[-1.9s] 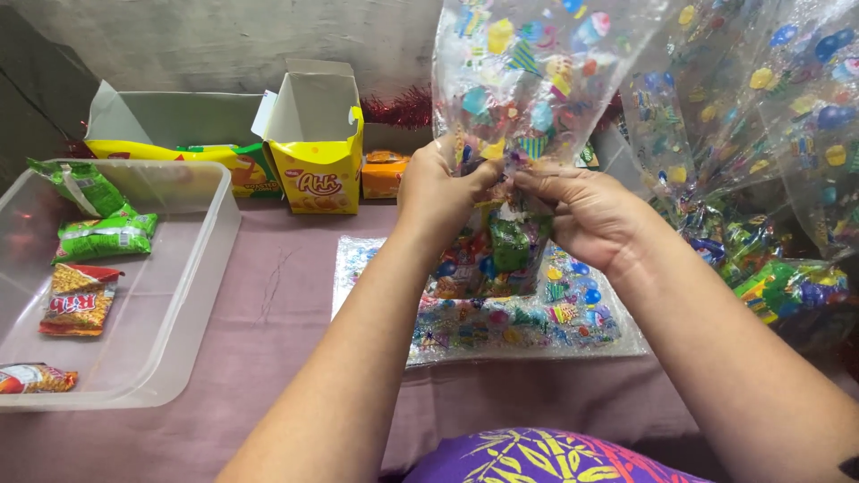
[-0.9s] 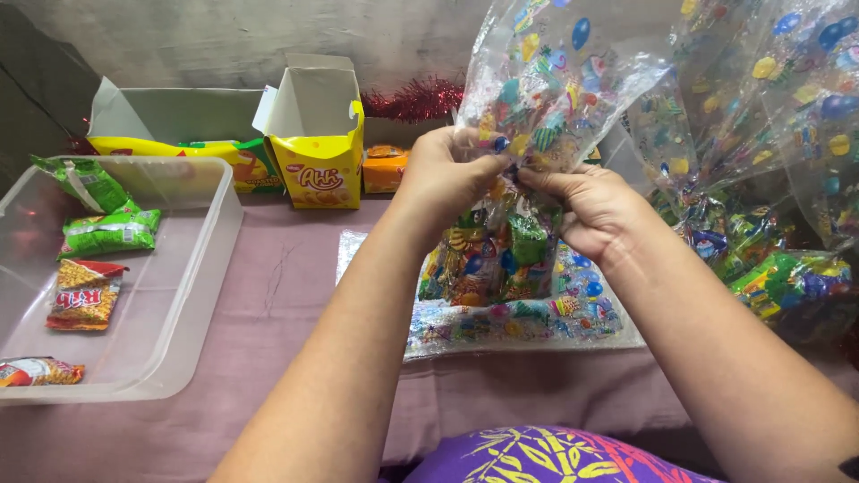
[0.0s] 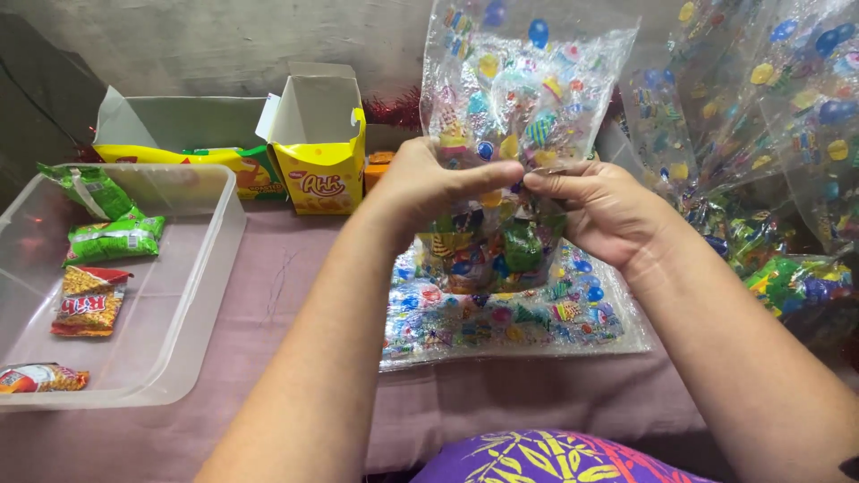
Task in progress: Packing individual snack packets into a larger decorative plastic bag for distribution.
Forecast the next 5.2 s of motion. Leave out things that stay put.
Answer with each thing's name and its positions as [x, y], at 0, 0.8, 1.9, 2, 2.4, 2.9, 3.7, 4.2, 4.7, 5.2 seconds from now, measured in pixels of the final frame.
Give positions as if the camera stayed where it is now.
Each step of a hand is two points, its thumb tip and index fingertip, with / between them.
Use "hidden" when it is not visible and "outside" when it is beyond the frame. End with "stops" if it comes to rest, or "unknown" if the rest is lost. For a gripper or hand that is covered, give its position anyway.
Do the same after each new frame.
balloon-print clear plastic bag filled with snacks: [510, 158] [521, 155] [532, 149] [533, 149] [532, 155] [538, 158] [533, 165] [537, 160] [540, 161] [530, 179]
left hand: [524, 171]/[487, 170] [527, 160]/[510, 148] [518, 156]/[505, 142] [527, 157]/[515, 146] [517, 168]/[526, 156] [512, 178]/[496, 163] [509, 181]/[501, 174] [521, 170]/[501, 165] [530, 185]/[520, 170] [583, 186]/[571, 163]
right hand: [526, 180]/[524, 170] [536, 174]/[528, 159] [535, 176]/[529, 155] [530, 174]/[525, 156] [521, 177]/[521, 152] [527, 189]/[522, 167] [529, 187]/[526, 164] [528, 184]/[518, 164] [535, 183]/[526, 163] [559, 173]/[521, 163]

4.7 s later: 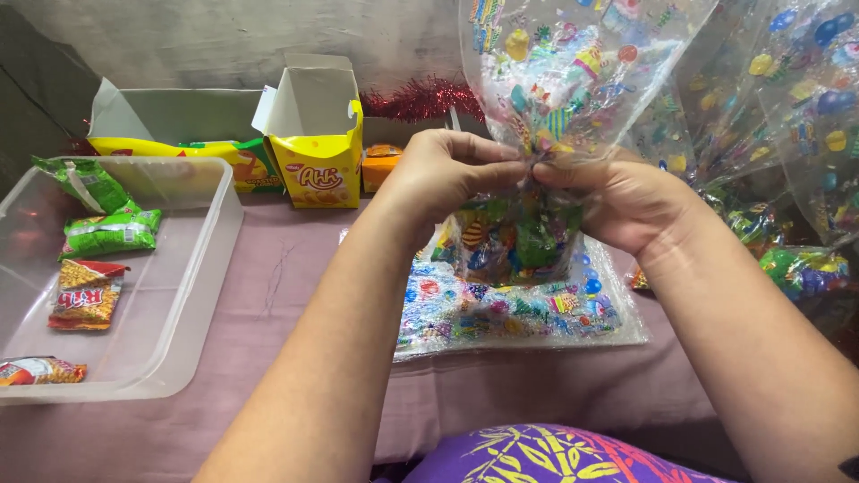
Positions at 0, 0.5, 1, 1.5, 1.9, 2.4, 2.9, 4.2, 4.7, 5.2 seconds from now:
balloon-print clear plastic bag filled with snacks: [540, 153] [530, 171] [511, 168] [475, 142] [487, 166] [477, 161] [479, 176] [505, 175] [530, 186] [538, 211]
left hand: [529, 178]/[519, 162] [582, 177]/[570, 155] [572, 128]/[544, 140] [509, 155]/[461, 182] [537, 154]/[490, 172] [480, 198]/[473, 205] [486, 186]/[475, 197] [401, 88]/[362, 128] [386, 119]/[364, 150] [391, 124]/[378, 167]
right hand: [534, 175]/[525, 155] [558, 164]/[521, 155] [559, 188]/[522, 177] [491, 197]/[515, 172] [504, 191]/[524, 150] [486, 218]/[501, 201] [479, 204]/[503, 205] [537, 196]/[524, 205] [572, 205]/[558, 210] [574, 219]/[564, 227]

